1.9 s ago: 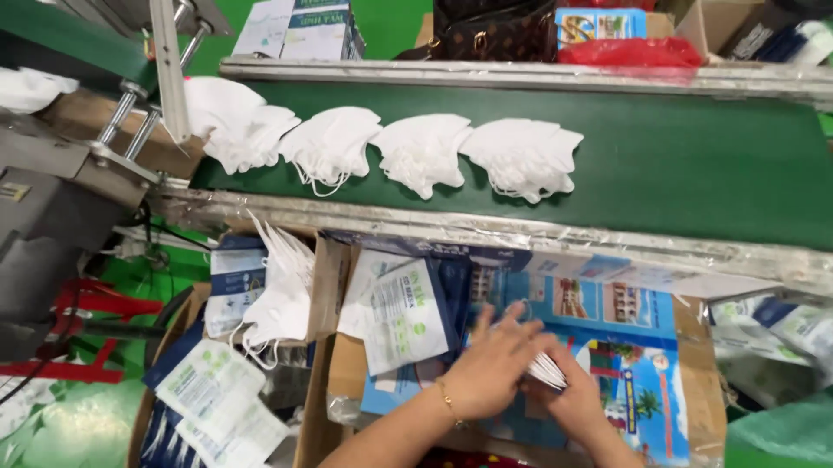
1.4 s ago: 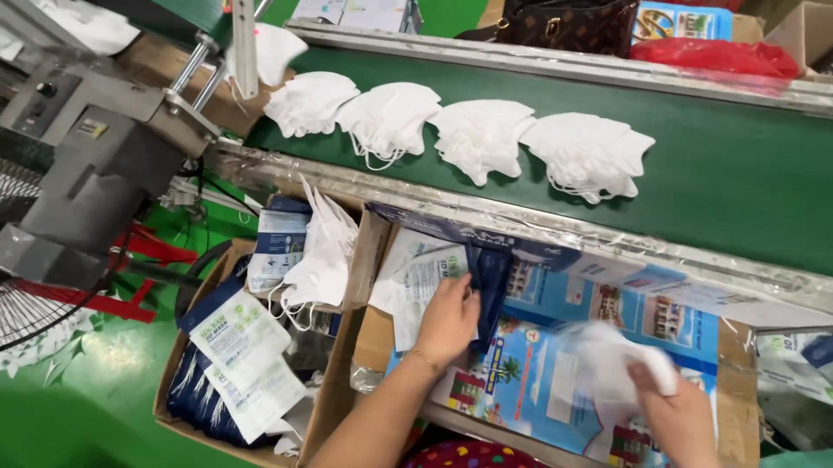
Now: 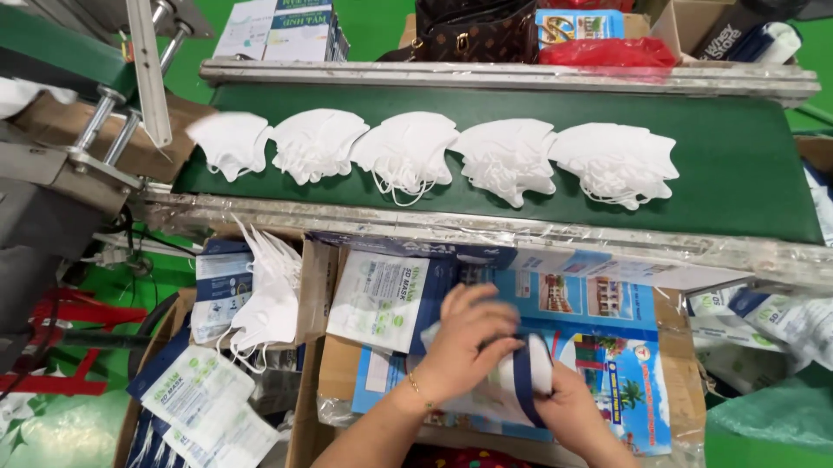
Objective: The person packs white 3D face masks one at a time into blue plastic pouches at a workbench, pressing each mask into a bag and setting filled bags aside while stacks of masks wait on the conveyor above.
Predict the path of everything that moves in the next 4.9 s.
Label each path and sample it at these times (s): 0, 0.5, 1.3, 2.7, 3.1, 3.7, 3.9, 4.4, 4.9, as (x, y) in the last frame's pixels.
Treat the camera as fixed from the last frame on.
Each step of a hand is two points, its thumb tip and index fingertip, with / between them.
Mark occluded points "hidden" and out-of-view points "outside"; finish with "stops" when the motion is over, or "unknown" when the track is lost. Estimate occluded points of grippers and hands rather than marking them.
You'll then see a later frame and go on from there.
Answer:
stack of white masks: (616, 161) (616, 161) (621, 157) hidden (491, 338) (566, 384) (551, 403) (648, 406) (523, 399)
blue and white mask pouch: (482, 380) (501, 412) hidden hidden hidden hidden hidden hidden hidden
blue and white mask pouch: (387, 303) (387, 303) (387, 303) (387, 303) (387, 303) (387, 303) (387, 303) (385, 314) (399, 325)
green woven sack: (774, 419) (774, 419) (774, 419) outside outside outside stops
left hand: (515, 350)/(510, 330) (530, 372)/(523, 364) (628, 189)/(626, 141) unknown
right hand: (523, 397)/(514, 375) (535, 379)/(534, 365) (644, 358)/(629, 344) (659, 306)/(658, 309) (708, 337)/(716, 333) (568, 400)/(583, 358) (533, 407)/(554, 354) (600, 406)/(591, 382) (543, 413)/(540, 374)

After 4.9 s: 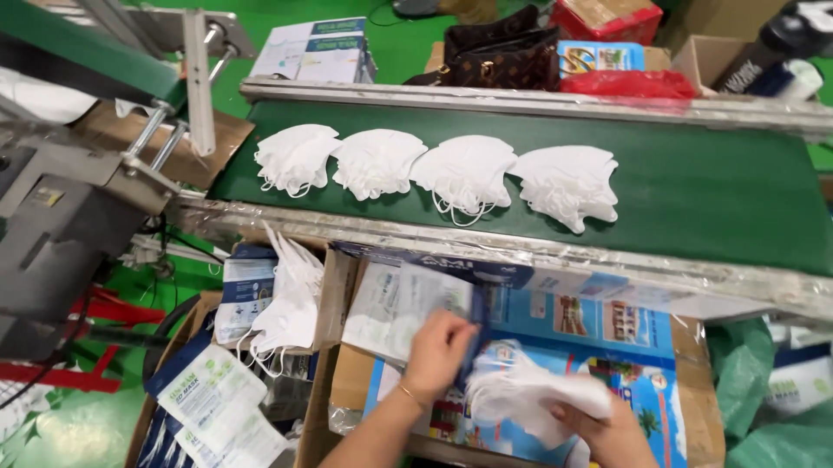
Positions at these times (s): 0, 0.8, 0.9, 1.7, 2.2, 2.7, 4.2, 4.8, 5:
stack of white masks: (536, 394) (550, 413) (553, 408) hidden hidden hidden hidden hidden hidden
stack of white masks: (566, 183) (566, 183) (566, 183) (566, 183) (566, 183) (645, 235) (561, 357) (564, 370) (563, 376)
blue and white mask pouch: (419, 316) (521, 390) (525, 389) (530, 414) (731, 321) (811, 254) stops
blue and white mask pouch: hidden (410, 310) (410, 310) (410, 310) (410, 310) (410, 310) (411, 307) (495, 342) (516, 388)
left hand: (470, 326)/(462, 328) (553, 375)/(552, 365) (557, 375)/(554, 367) (566, 388)/(565, 378) (641, 260)/(634, 217) (610, 257)/(616, 236) (446, 310)/(441, 306) (537, 377)/(529, 369) (535, 357)/(531, 333)
right hand: (555, 410)/(554, 372) (549, 420)/(551, 407) (551, 420)/(547, 397) (569, 397)/(568, 375) (739, 380)/(715, 361) (685, 380)/(670, 338) (576, 389)/(565, 357) (557, 384)/(554, 369) (549, 405)/(544, 395)

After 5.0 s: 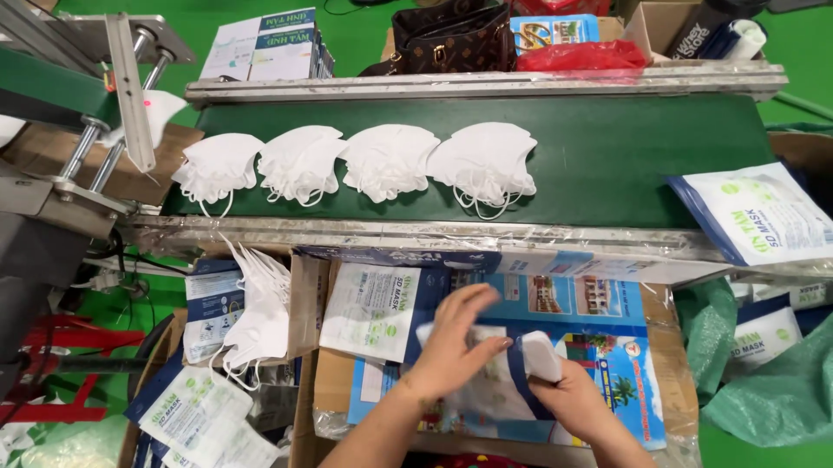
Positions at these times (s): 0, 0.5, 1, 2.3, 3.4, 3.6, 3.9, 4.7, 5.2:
stack of white masks: (483, 162) (483, 162) (483, 162) (546, 351) (565, 351) (536, 342) (517, 392) (527, 377) hidden
blue and white mask pouch: (484, 377) (500, 407) (591, 312) (734, 191) stops
blue and white mask pouch: (379, 311) (379, 311) (379, 311) (379, 311) (376, 305) (376, 306) (415, 309) (489, 386) (505, 381)
left hand: (502, 344)/(497, 320) (516, 354)/(512, 347) (526, 276)/(522, 259) (524, 373)/(545, 309) (425, 320)/(420, 301) (419, 307)/(416, 298) (451, 322)/(443, 326) (504, 346)/(500, 331) (497, 342)/(495, 333)
right hand: (527, 387)/(522, 377) (531, 372)/(530, 352) (626, 342)/(620, 348) (533, 371)/(557, 326) (577, 357)/(577, 349) (560, 361)/(555, 334) (526, 388)/(523, 361) (516, 393)/(508, 364) (527, 394)/(529, 367)

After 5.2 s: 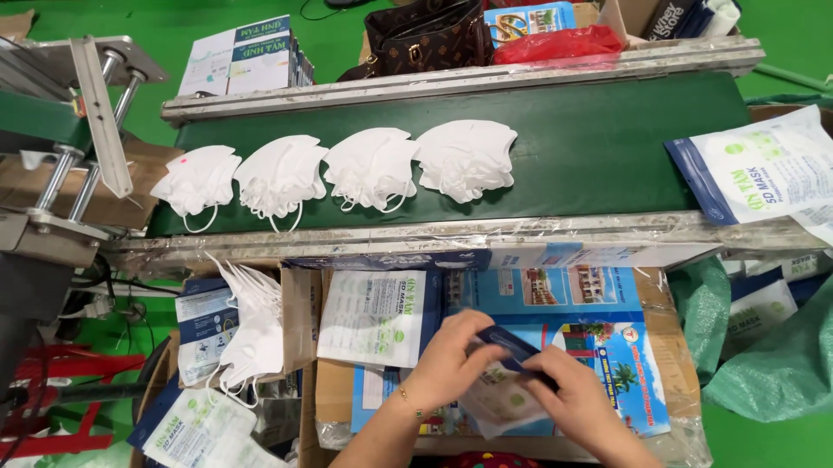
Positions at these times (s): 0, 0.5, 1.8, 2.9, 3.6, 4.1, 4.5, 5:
stack of white masks: (465, 159) (465, 159) (523, 347) (545, 330) (536, 335) hidden hidden hidden
blue and white mask pouch: (500, 382) (503, 406) (748, 156) hidden hidden hidden hidden hidden
blue and white mask pouch: (379, 317) (379, 317) (379, 317) (375, 311) (446, 313) (465, 386) (467, 396) (473, 392)
left hand: (490, 342)/(488, 333) (508, 383)/(508, 373) (500, 385)/(517, 309) (436, 325)/(431, 299) (479, 355)/(469, 351) (499, 366)/(495, 361) (485, 355)/(484, 349) (491, 356)/(487, 347)
right hand: (525, 391)/(526, 363) (534, 381)/(527, 370) (518, 367)/(529, 324) (565, 344)/(563, 316) (520, 334)/(523, 333) (509, 386)/(506, 365) (508, 383)/(511, 372) (527, 369)/(533, 368)

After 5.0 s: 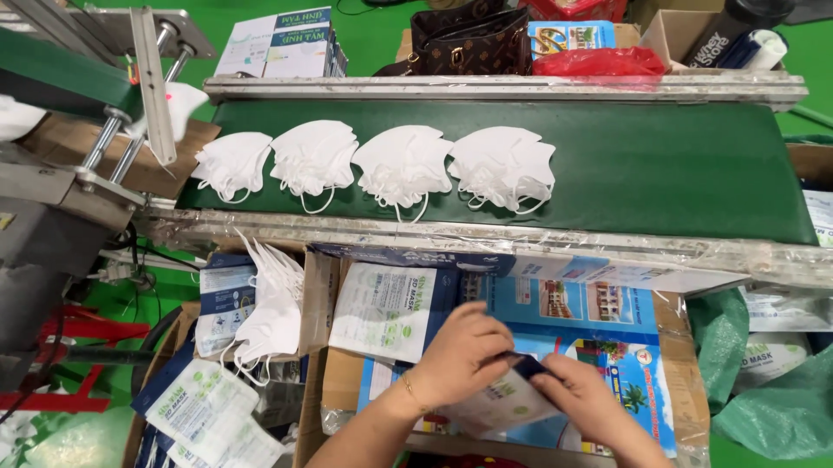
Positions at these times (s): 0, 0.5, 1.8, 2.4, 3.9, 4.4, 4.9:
stack of white masks: (501, 166) (502, 156) (534, 362) (524, 350) hidden hidden hidden
stack of white masks: (402, 164) (402, 164) (402, 164) (402, 164) (402, 164) (402, 164) (504, 147)
blue and white mask pouch: (501, 396) (759, 165) (759, 165) (759, 165) hidden hidden hidden
blue and white mask pouch: (391, 312) (391, 312) (391, 312) (381, 310) (502, 408) (514, 390) (768, 167)
left hand: (512, 364)/(509, 356) (506, 181)/(502, 142) (474, 349)/(489, 319) (435, 307)/(427, 310) (509, 372)/(508, 364) (507, 332)/(503, 327) (501, 183)/(500, 146)
right hand: (540, 382)/(546, 383) (601, 352)/(586, 340) (556, 370)/(549, 350) (545, 383)/(531, 358) (518, 398)/(520, 378) (557, 370)/(559, 371) (599, 353)/(585, 340)

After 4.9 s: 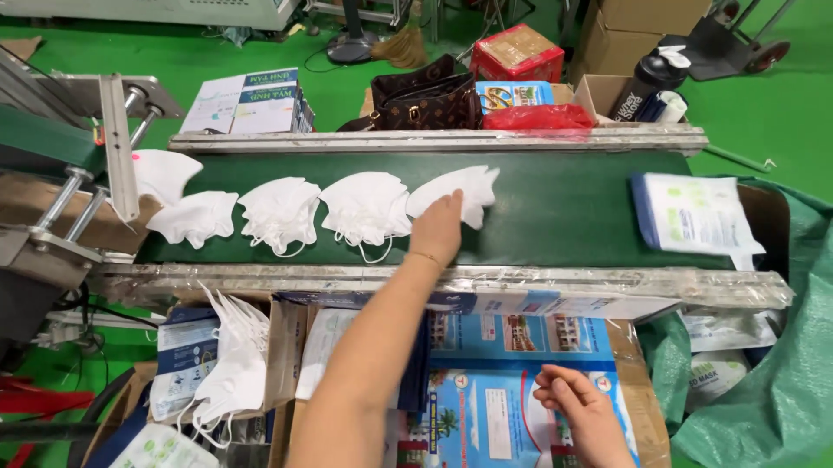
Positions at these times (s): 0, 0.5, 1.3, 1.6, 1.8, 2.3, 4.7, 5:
stack of white masks: (454, 194) (515, 356) (514, 410) (578, 411) (513, 371) (473, 400) hidden hidden
blue and white mask pouch: (328, 354) (328, 354) (328, 354) (349, 349) (348, 350) (409, 349) hidden hidden
left hand: (460, 223)/(457, 190) (479, 378)/(465, 312) (426, 362)/(434, 337) (416, 363)/(411, 339) (413, 352)/(405, 340) (462, 388)/(450, 384) unknown
right hand: (563, 380)/(549, 368) (530, 376)/(531, 349) (532, 410)/(527, 401) (533, 393)/(528, 376) (528, 390)/(526, 365) (483, 396)/(480, 384) unknown

